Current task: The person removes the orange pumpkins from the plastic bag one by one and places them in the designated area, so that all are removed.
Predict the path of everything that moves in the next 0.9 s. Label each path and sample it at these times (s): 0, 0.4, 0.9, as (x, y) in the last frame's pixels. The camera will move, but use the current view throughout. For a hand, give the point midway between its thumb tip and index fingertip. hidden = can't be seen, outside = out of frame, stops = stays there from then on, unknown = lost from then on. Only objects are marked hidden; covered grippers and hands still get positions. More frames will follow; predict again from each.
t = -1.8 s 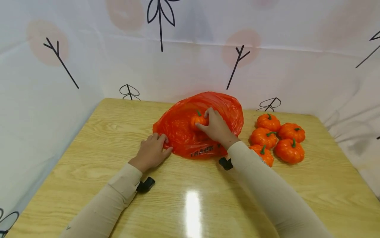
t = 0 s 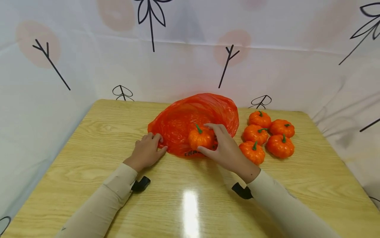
small orange pumpkin: (201, 138) (209, 148) (222, 158)
right hand: (206, 137) (213, 148) (227, 160)

